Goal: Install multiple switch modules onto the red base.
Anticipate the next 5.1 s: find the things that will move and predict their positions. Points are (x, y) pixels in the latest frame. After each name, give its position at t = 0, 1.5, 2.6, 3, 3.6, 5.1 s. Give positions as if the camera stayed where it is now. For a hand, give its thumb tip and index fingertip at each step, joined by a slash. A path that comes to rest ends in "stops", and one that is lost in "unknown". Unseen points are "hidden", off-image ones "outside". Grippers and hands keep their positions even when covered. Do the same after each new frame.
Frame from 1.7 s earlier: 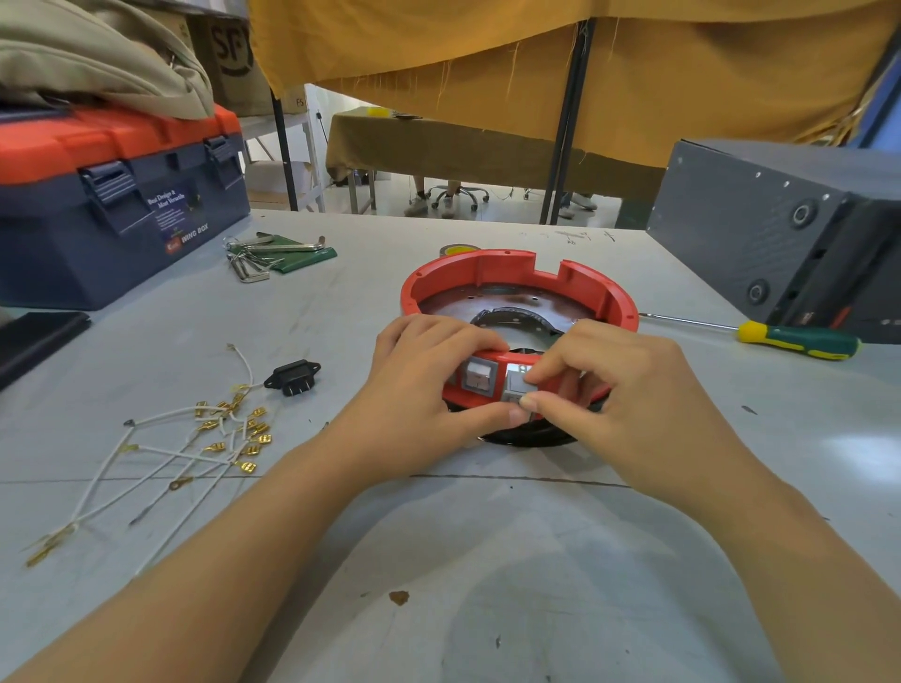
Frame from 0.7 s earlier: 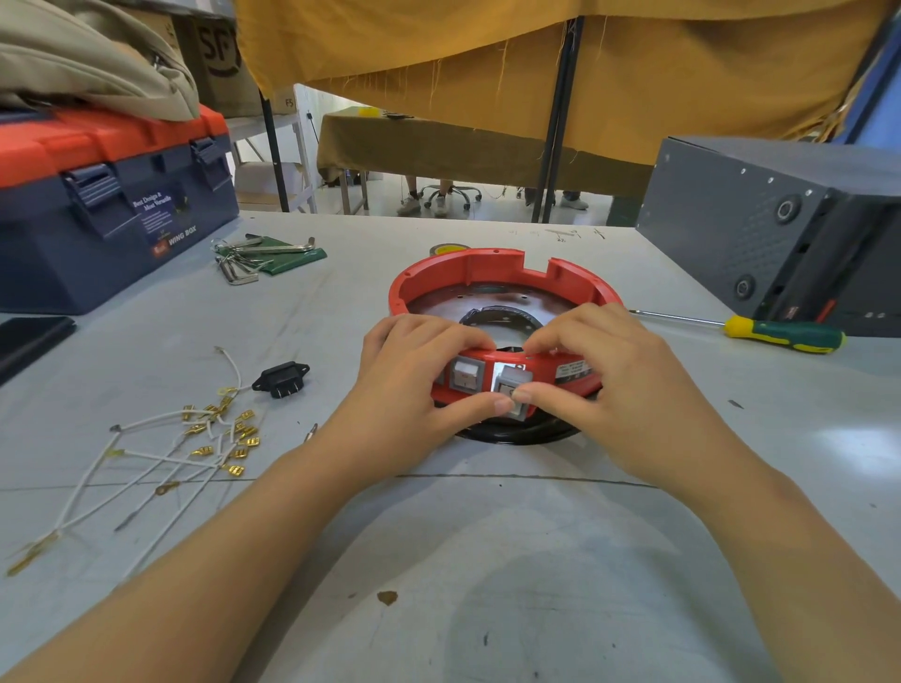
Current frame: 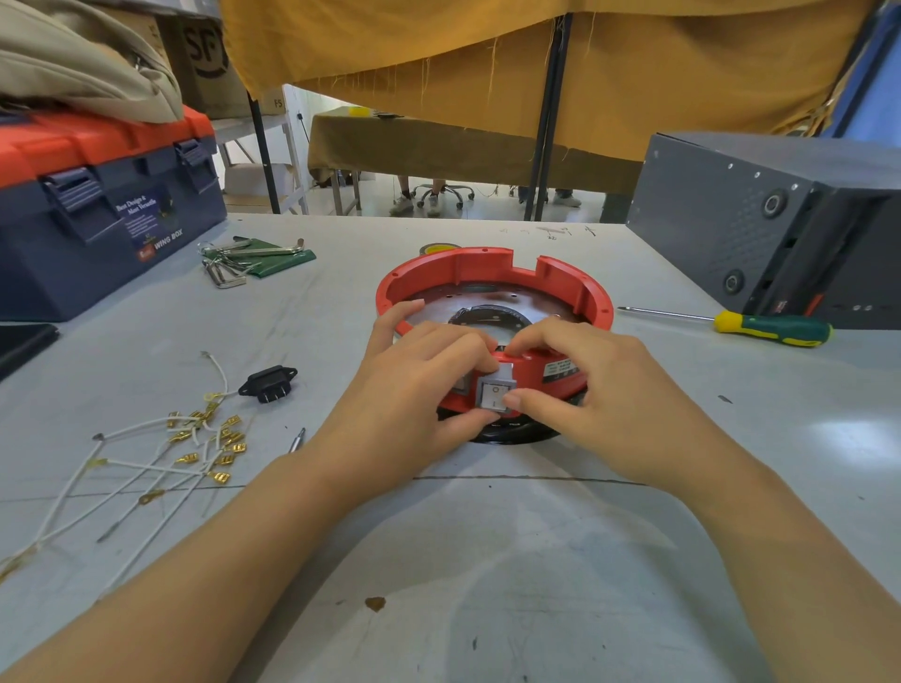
red round base: (494, 335) (495, 336) (496, 336) (495, 336) (494, 337) (500, 355)
grey rocker switch module: (496, 393) (493, 385) (495, 381) (495, 379) (496, 383) (477, 405)
left hand: (499, 407)/(486, 374) (481, 364)/(476, 341) (479, 397)/(474, 340) (483, 392)/(472, 340) (482, 363)/(473, 347) (439, 332)/(448, 327)
right hand: (498, 390)/(493, 353) (502, 370)/(501, 346) (500, 394)/(506, 353) (497, 394)/(510, 358) (505, 367)/(508, 360) (507, 364)/(503, 361)

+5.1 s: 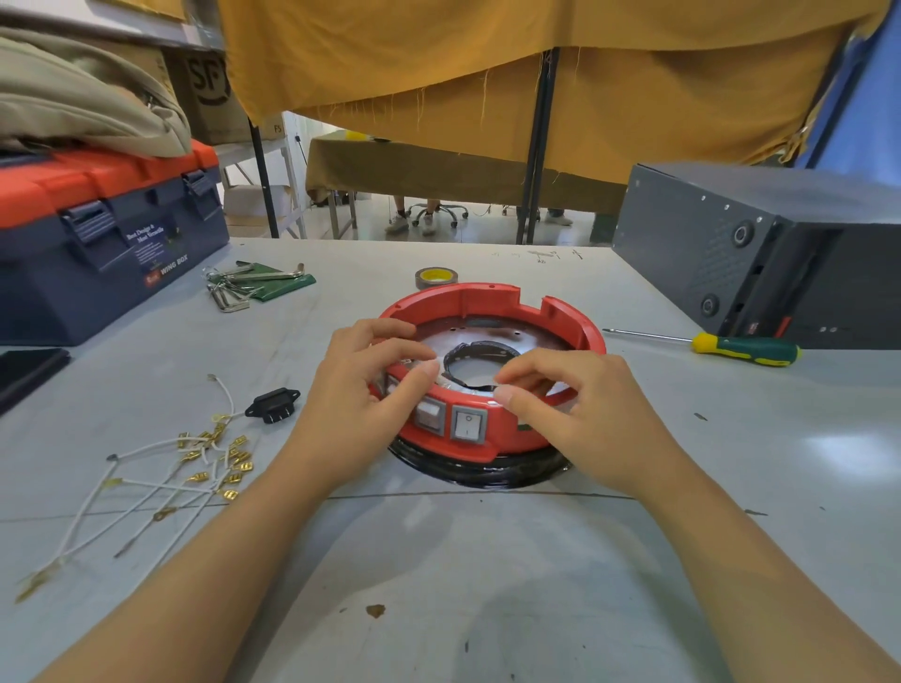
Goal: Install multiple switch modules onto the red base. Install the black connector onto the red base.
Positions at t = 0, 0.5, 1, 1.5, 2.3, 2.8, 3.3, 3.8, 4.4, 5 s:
red round base: (490, 377) (489, 405) (492, 453) (474, 479) (467, 464) stops
grey rocker switch module: (469, 424) (506, 471) (528, 539) (532, 579) (525, 577) hidden hidden hidden hidden hidden
black power connector: (273, 406) (273, 406) (280, 396) (287, 387) (481, 282) (476, 268) (488, 309) (477, 323) (476, 331) (479, 335)
left hand: (434, 357)/(442, 352) (371, 331)/(379, 328) (348, 325)/(365, 322) (293, 398)/(303, 375) (475, 287)/(476, 269) (472, 266)/(466, 266) (446, 333)/(463, 308) (442, 337)/(461, 326) (450, 317)/(472, 318) (443, 318)/(481, 321)
right hand: (496, 387)/(492, 384) (587, 368)/(587, 314) (578, 377)/(569, 348) (552, 363)/(542, 353) (505, 299)/(499, 260) (483, 284)/(472, 260) (493, 330)/(476, 305) (481, 334)/(462, 312) (480, 341)/(459, 323) (506, 342)/(470, 324)

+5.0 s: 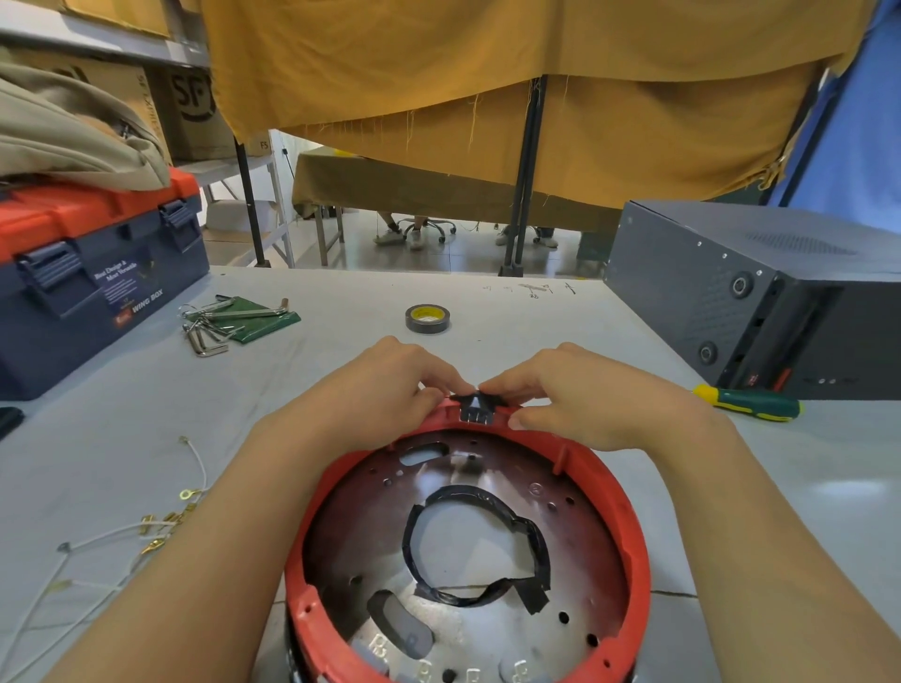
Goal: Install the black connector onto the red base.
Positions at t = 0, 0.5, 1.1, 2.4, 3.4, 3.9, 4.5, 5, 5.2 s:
red round base: (467, 549) (469, 551) (468, 556) (466, 572) (462, 573) (463, 572) (476, 571) (478, 543) (479, 542)
grey rocker switch module: hidden hidden hidden outside outside outside (543, 662) (526, 623) (526, 629)
black power connector: (477, 407) (476, 410) (477, 414) (476, 416) (476, 418) (478, 416) (480, 426) (496, 414) (496, 415)
short white wire with brass terminal: (218, 489) (218, 489) (218, 489) (218, 489) (218, 489) (218, 489) (218, 489) (229, 477) (250, 464)
left hand: (437, 385)/(478, 387) (453, 403)/(477, 397) (455, 409)/(474, 397) (444, 425)/(476, 393) (431, 416)/(467, 397) (425, 419)/(444, 400) (151, 566)/(169, 553) (213, 476)/(238, 458) (239, 467)/(258, 446)
right hand: (506, 414)/(467, 390) (511, 410)/(468, 394) (508, 415)/(472, 402) (500, 433)/(473, 395) (507, 430)/(475, 404) (509, 415)/(474, 391) (474, 495)/(490, 464) (488, 469)/(513, 461) (489, 471)/(508, 458)

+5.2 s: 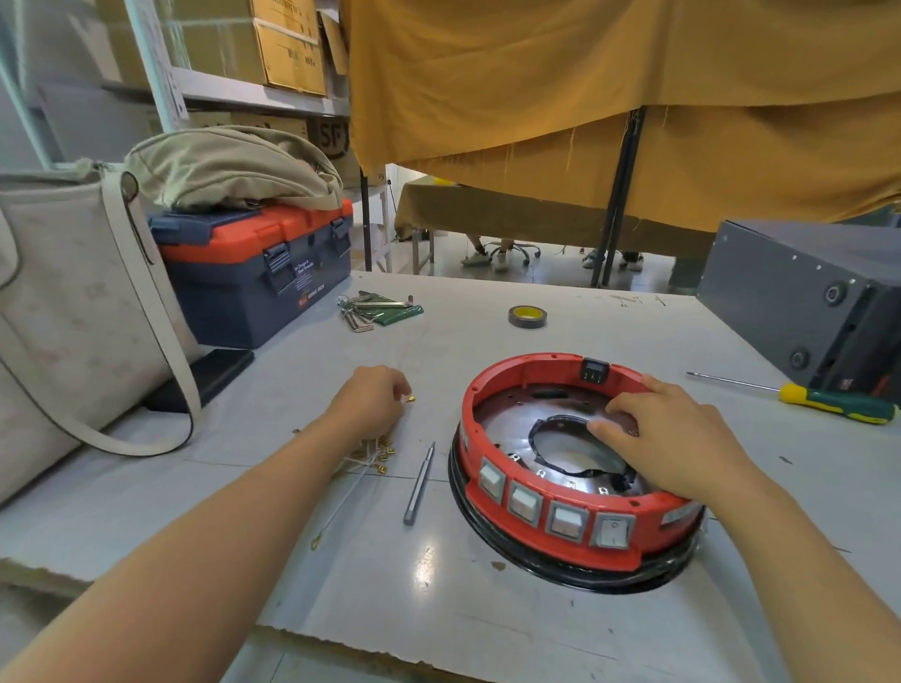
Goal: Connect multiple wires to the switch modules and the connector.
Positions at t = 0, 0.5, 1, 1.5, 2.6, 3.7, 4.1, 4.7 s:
red round base: (577, 462) (575, 465) (575, 465) (570, 482) (552, 501) stops
grey rocker switch module: (611, 531) (608, 535) (600, 538) (556, 559) (472, 555) (459, 557) stops
black power connector: (594, 372) (594, 370) (596, 370) (612, 385) (636, 412) stops
short white wire with brass terminal: (404, 399) (421, 405) (485, 375) (523, 370) (618, 414) (622, 413) stops
left hand: (397, 399)/(407, 389) (415, 393)/(414, 398) (488, 369)/(502, 375) (518, 367)/(533, 371) (611, 407)/(617, 415) stops
right hand: (588, 409)/(601, 410) (589, 405)/(597, 388) (609, 382)/(610, 344) (633, 387)/(609, 367) (635, 386)/(618, 382) stops

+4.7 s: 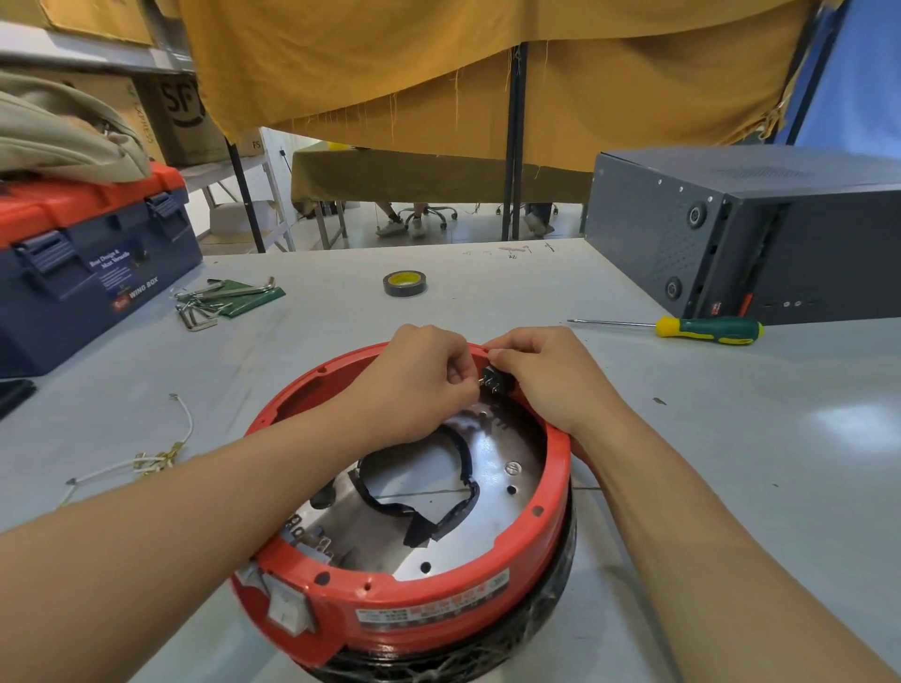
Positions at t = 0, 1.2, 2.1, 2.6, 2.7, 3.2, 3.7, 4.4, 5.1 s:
red round base: (407, 507) (405, 503) (407, 500) (434, 476) (426, 484) (425, 473) (428, 473) (425, 473) (401, 479)
grey rocker switch module: (289, 606) (286, 607) (296, 595) (318, 543) (288, 544) (284, 528) (286, 528) (283, 528) (254, 535)
black power connector: (497, 379) (496, 378) (499, 377) (528, 373) (528, 383) (513, 378) (512, 378) (511, 379) (501, 380)
short white wire with brass terminal: (479, 383) (451, 419) (461, 403) (488, 392) (485, 402) (471, 396) (473, 395) (472, 394) (459, 395)
curved white wire with brass terminal: (189, 418) (189, 418) (189, 418) (189, 418) (189, 418) hidden hidden (220, 398) (367, 335)
left hand: (467, 377)/(473, 388) (468, 386)/(473, 399) (460, 360)/(457, 369) (380, 380)/(381, 338) (369, 377)/(376, 336) (203, 402)/(225, 393) (235, 414)/(245, 407) (273, 343)/(280, 337) (334, 292)/(334, 298)
right hand: (494, 352)/(474, 352) (496, 346)/(503, 368) (497, 343)/(505, 367) (530, 347)/(542, 368) (522, 354)/(546, 372) (502, 350)/(517, 378) (501, 348)/(513, 378) (501, 347)/(511, 378) (474, 339)/(463, 334)

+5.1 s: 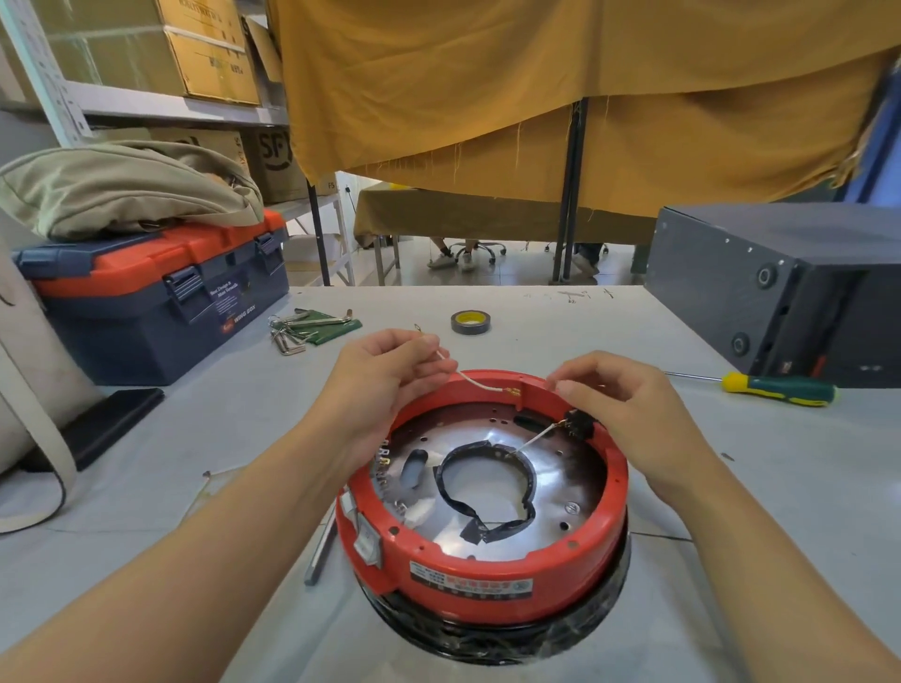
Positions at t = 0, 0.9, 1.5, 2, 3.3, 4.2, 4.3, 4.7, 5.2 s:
curved white wire with brass terminal: (467, 377) (505, 381) (541, 400) (560, 425) (569, 426) stops
left hand: (437, 338)/(438, 343) (501, 350)/(509, 355) (542, 397)/(543, 405) (548, 415)/(553, 426) (555, 412)/(554, 427) (555, 413)/(558, 426) (556, 415)/(559, 429) (551, 424)/(553, 417) (551, 418)/(557, 431)
right hand: (556, 386)/(547, 381) (543, 389)/(544, 393) (566, 376)/(556, 380) (567, 396)/(542, 391) stops

